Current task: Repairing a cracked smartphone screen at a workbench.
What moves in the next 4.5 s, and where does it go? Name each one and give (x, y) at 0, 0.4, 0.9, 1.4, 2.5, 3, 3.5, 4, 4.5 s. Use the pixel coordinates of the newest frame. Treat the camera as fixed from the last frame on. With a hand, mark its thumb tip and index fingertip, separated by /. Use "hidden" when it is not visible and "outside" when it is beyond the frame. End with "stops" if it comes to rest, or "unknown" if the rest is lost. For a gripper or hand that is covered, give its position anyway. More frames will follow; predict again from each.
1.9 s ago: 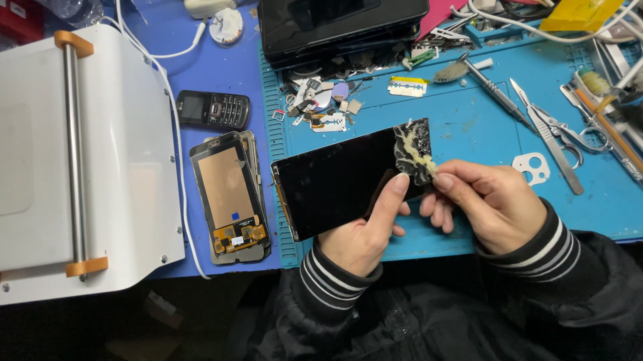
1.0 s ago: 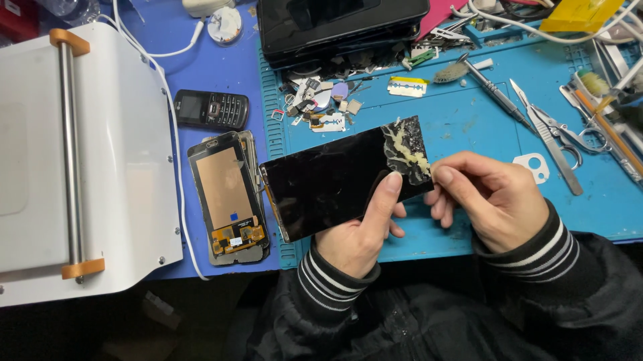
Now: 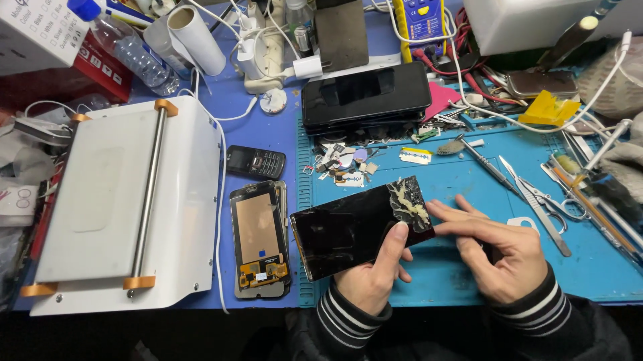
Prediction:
black phone display panel: (362, 229) (366, 231) (382, 238) (384, 242) (385, 246) (387, 250) (384, 249) (382, 248) (378, 242)
yellowish adhesive clump: (410, 204) (416, 207) (436, 219) (436, 223) (437, 224) (441, 228) (439, 227) (435, 226) (431, 222)
left hand: (402, 228)/(409, 239) (406, 232)/(413, 248) (420, 245)/(421, 250) (419, 241)/(420, 269) (420, 244)/(425, 252) (423, 246)/(425, 267) (420, 243)/(425, 266) (418, 243)/(425, 260) (414, 239)/(421, 261)
right hand: (461, 247)/(438, 233) (456, 229)/(448, 210) (446, 244)/(436, 246) (438, 257)/(440, 251) (444, 248)/(433, 242) (443, 250)/(442, 253) (439, 257)/(439, 249) (440, 261)/(436, 244) (447, 247)/(434, 237)

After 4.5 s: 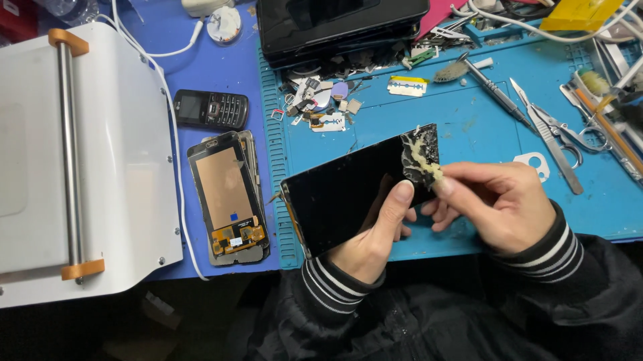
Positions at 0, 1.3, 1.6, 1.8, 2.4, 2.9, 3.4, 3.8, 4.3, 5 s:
black phone display panel: (362, 191) (346, 186) (344, 183) (340, 181) (334, 175) (334, 175) (346, 184) (356, 194) (361, 191) (362, 192)
yellowish adhesive clump: (424, 160) (406, 149) (401, 147) (396, 145) (385, 140) (386, 141) (405, 152) (426, 165) stops
left hand: (404, 184)/(412, 207) (392, 176)/(403, 205) (384, 174)/(395, 224) (377, 173)/(392, 228) (362, 169)/(396, 211) (362, 170)/(396, 210) (388, 177)/(407, 210) (409, 191)/(411, 222) (405, 185)/(411, 217) (401, 186)/(407, 217)
right hand: (442, 188)/(427, 177) (507, 158)/(435, 139) (452, 174)/(457, 170) (446, 182)/(451, 176) (449, 180)/(458, 176) (455, 176)/(463, 178) (464, 171)/(448, 157) (438, 202)/(438, 184) (449, 187)/(434, 175) (460, 177)/(434, 176)

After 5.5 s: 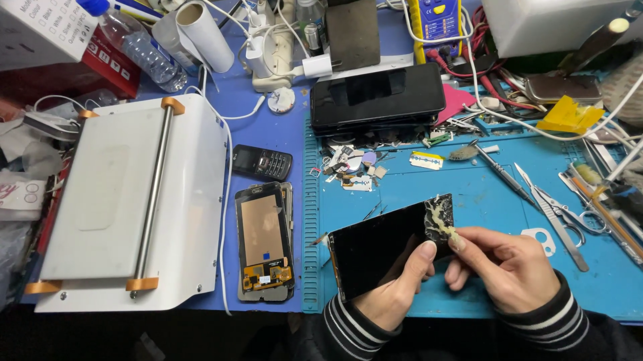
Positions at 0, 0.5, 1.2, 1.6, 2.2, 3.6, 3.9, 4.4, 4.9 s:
black phone display panel: (391, 248) (392, 248) (390, 246) (385, 240) (382, 239) (373, 236) (359, 231) (361, 233) (372, 239)
yellowish adhesive clump: (443, 225) (445, 226) (442, 224) (441, 221) (439, 221) (424, 214) (405, 206) (408, 208) (424, 217)
left hand: (427, 244)/(427, 274) (428, 246)/(430, 272) (425, 243)/(429, 272) (421, 237)/(427, 270) (419, 236)/(426, 269) (407, 232)/(423, 268) (387, 227)/(410, 266) (392, 230)/(412, 270) (410, 239)/(422, 277)
right hand: (458, 247)/(444, 238) (455, 252)/(447, 243) (454, 252)/(441, 241) (468, 241)/(445, 230) (458, 242)/(445, 233) (470, 232)/(462, 227) (465, 233)/(483, 236) (476, 243)/(444, 226) (468, 246)/(472, 249)

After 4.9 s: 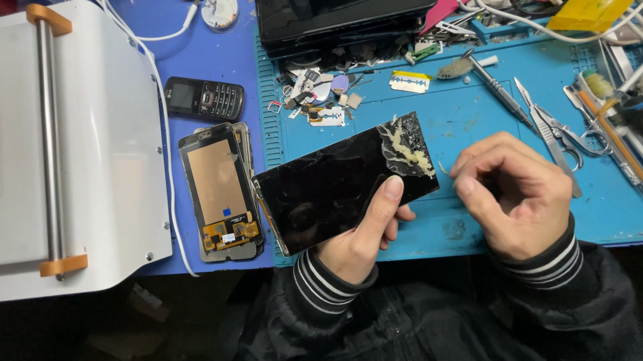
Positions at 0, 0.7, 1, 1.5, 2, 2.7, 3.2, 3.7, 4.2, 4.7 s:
black phone display panel: (346, 183) (363, 196) (357, 193) (360, 191) (361, 192) (359, 191) (361, 191) (376, 206) (371, 198) (387, 187)
yellowish adhesive clump: (410, 151) (428, 164) (425, 164) (429, 163) (429, 159) (426, 163) (428, 164) (433, 170) (471, 183) (512, 142)
left hand: (393, 181)/(406, 224) (414, 191)/(415, 209) (410, 188)/(411, 224) (408, 186)/(414, 220) (408, 185)/(415, 215) (409, 185)/(411, 223) (409, 184)/(412, 218) (423, 199)/(426, 170) (408, 194)/(413, 191) (420, 215)/(422, 206)
right hand: (460, 183)/(465, 185) (441, 184)/(438, 169) (448, 181)/(439, 172) (449, 176)/(440, 175) (447, 179)/(438, 174) (448, 193)/(436, 174) (448, 184)/(433, 165) (431, 187)/(445, 161) (456, 184)/(472, 172) (525, 136)/(552, 127)

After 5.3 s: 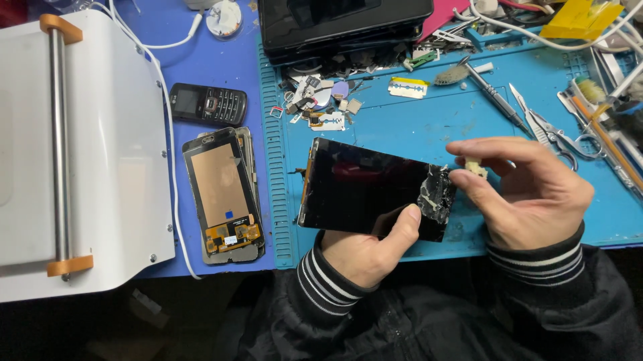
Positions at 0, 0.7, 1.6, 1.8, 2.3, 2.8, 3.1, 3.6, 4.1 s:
black phone display panel: (376, 191) (379, 190) (366, 186) (372, 194) (543, 121) (438, 251) (411, 264) (399, 257) (399, 260)
yellowish adhesive clump: (475, 169) (471, 166) (463, 169) (451, 178) (480, 197) (508, 216) (474, 214) (490, 192) hidden
left hand: (414, 216)/(420, 205) (419, 223)/(425, 208) (405, 202)/(400, 236) (419, 213)/(418, 175) (321, 246)/(269, 189) (454, 304)/(440, 239) (426, 289)/(413, 235) (414, 292)/(397, 230) (409, 287)/(401, 214)
right hand: (450, 177)/(475, 150) (457, 180)/(472, 153) (471, 172)/(472, 158) (462, 186)/(462, 169) (593, 155)/(595, 133) (520, 217)/(524, 201) (484, 218)/(489, 202) (499, 191)/(518, 177) (466, 235)/(456, 216)

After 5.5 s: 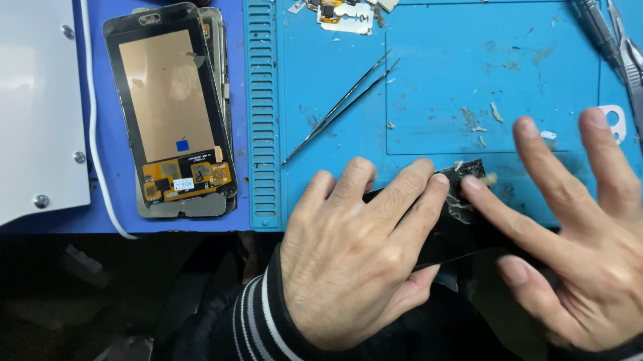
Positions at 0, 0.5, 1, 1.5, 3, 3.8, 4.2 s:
black phone display panel: (414, 223) (421, 224) (425, 225) (428, 227) stops
yellowish adhesive clump: (487, 180) (494, 194) (491, 197) (484, 204) hidden hidden hidden

